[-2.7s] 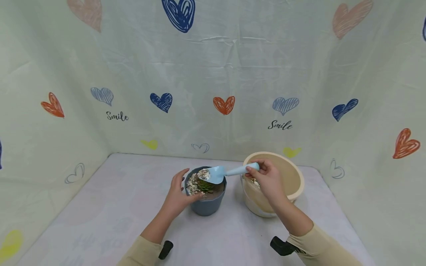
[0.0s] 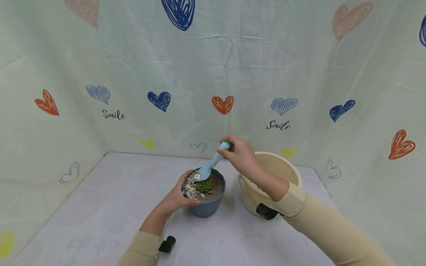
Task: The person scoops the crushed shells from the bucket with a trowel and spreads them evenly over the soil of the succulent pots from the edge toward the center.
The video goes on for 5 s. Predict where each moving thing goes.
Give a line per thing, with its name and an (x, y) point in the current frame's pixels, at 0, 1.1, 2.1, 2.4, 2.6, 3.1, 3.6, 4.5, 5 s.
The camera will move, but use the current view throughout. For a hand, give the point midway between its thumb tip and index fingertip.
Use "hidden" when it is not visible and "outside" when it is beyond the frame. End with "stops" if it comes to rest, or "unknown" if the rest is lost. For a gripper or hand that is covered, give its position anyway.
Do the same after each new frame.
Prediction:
light blue trowel: (212, 163) (212, 162) (225, 163) (240, 165) (255, 164) (281, 168) (281, 179) (277, 189) (277, 188)
left hand: (194, 186) (194, 188) (194, 189) (196, 187) (204, 184) (240, 188) (253, 187) (254, 179) (254, 179)
right hand: (216, 147) (214, 146) (230, 148) (248, 152) (266, 153) (297, 160) (291, 175) (282, 189) (281, 186)

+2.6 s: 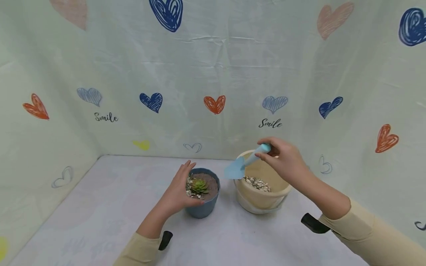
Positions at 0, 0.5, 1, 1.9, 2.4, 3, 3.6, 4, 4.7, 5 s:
light blue trowel: (246, 162) (272, 165) (274, 176) (269, 186) (269, 185) (269, 183) (271, 181) (273, 182) (277, 179) (279, 175)
left hand: (198, 183) (233, 186) (246, 184) (247, 177) stops
right hand: (257, 151) (287, 157) (283, 172) (275, 186) (273, 182) (276, 177) (286, 174) (290, 174) (298, 169) (301, 167)

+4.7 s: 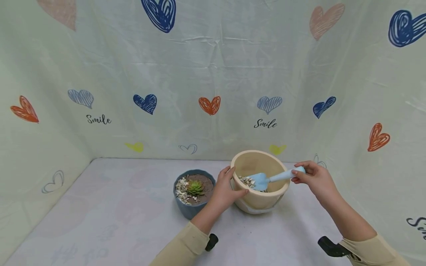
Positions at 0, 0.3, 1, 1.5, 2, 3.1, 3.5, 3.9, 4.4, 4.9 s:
light blue trowel: (273, 179) (275, 175) (266, 166) (240, 167) (224, 169) (213, 172) (211, 172) (209, 171) (206, 169) (204, 168)
left hand: (240, 179) (238, 179) (215, 175) (193, 175) (177, 176) (181, 187) stops
right hand: (294, 169) (296, 167) (288, 158) (261, 157) (243, 160) (227, 164) (224, 163) (221, 162) (214, 159) (211, 158)

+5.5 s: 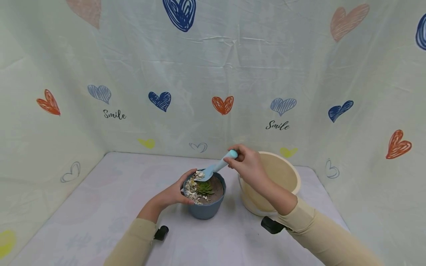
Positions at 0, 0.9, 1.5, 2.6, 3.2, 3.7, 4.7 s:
light blue trowel: (216, 167) (217, 167) (217, 168) (221, 170) (221, 169) (221, 169) (237, 167)
right hand: (225, 156) (225, 155) (225, 155) (229, 158) (229, 157) (228, 156) (249, 156)

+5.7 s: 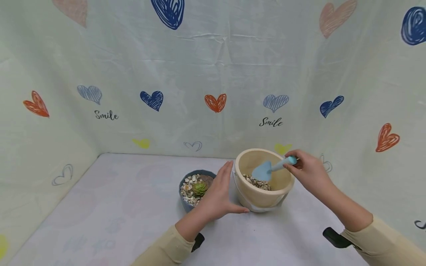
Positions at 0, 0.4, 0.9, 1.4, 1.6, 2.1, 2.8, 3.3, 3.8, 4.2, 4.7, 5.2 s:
light blue trowel: (274, 168) (272, 172) (267, 175) (263, 178) (263, 179) (267, 182) (271, 181) (275, 181) (277, 181) (280, 180) (281, 174) (268, 171)
left hand: (239, 186) (248, 185) (249, 182) stops
right hand: (285, 163) (279, 169) (272, 176) (269, 180) (270, 182) (276, 183) (285, 178) (294, 178) (299, 179) (304, 177) (305, 172) (291, 166)

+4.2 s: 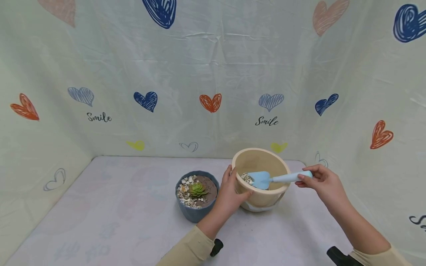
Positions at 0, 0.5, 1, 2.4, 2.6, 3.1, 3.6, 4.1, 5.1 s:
light blue trowel: (277, 179) (278, 173) (264, 170) (224, 177) (222, 177) (220, 177) (218, 177) (216, 177) (214, 176)
left hand: (243, 179) (237, 177) (215, 176) (184, 190) (185, 188) (187, 189) (187, 189) (188, 191) (190, 194)
right hand: (300, 176) (301, 170) (287, 165) (243, 172) (241, 172) (236, 173) (233, 176) (230, 175) (228, 169)

